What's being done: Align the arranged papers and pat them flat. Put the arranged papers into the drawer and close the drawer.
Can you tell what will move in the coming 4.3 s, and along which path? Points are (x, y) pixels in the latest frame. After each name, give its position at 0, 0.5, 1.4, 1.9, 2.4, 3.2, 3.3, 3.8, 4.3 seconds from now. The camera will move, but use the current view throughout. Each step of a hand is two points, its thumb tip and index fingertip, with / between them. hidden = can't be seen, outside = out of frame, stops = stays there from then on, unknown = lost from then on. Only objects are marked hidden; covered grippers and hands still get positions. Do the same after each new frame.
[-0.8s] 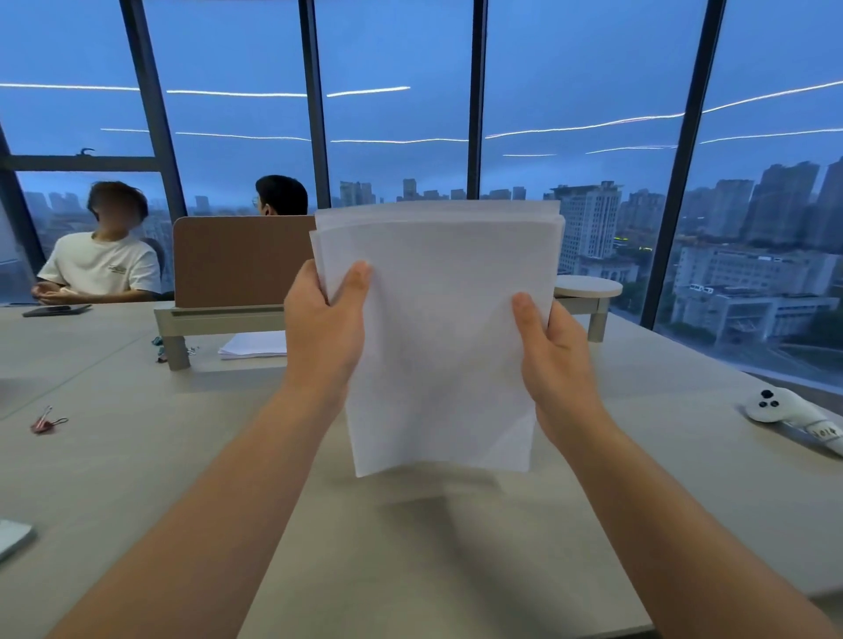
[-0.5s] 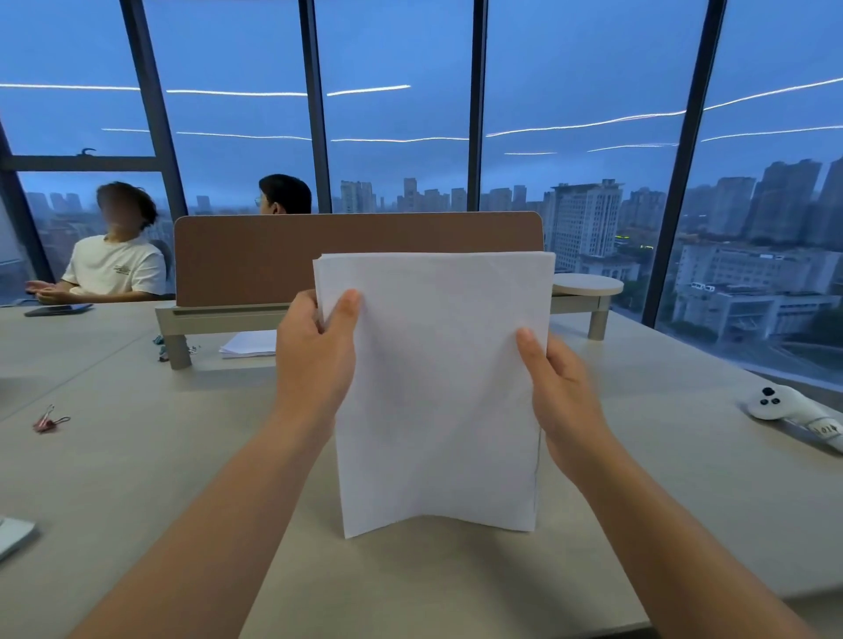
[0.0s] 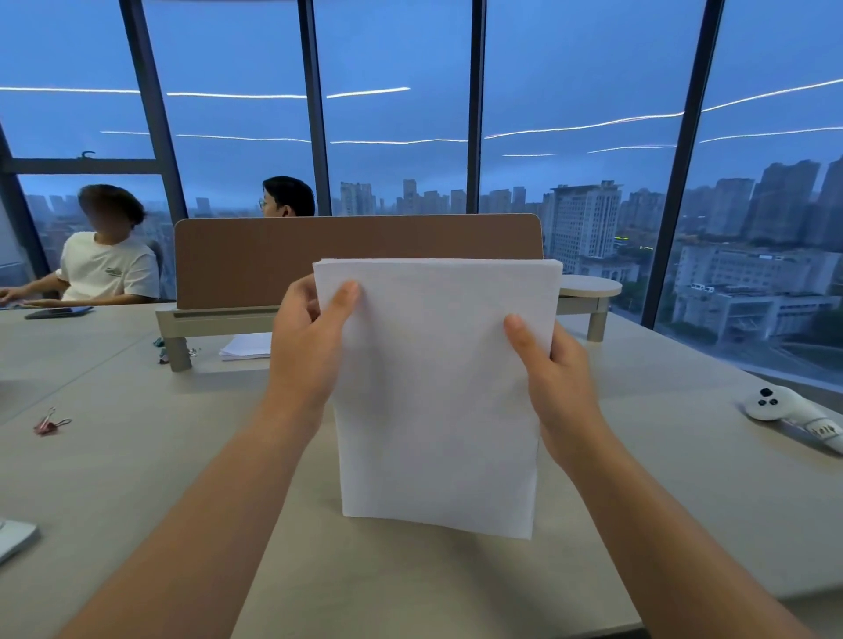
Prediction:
stack of white papers: (439, 393) (438, 387) (439, 378) (650, 451) outside outside outside outside outside
left hand: (348, 281)/(343, 273) (357, 314)/(360, 313) (418, 459)/(402, 434) (599, 496)/(600, 499) outside outside outside outside outside
right hand: (508, 317)/(502, 311) (486, 349)/(484, 345) (478, 461)/(471, 447) (715, 553)/(707, 529) outside outside outside outside outside

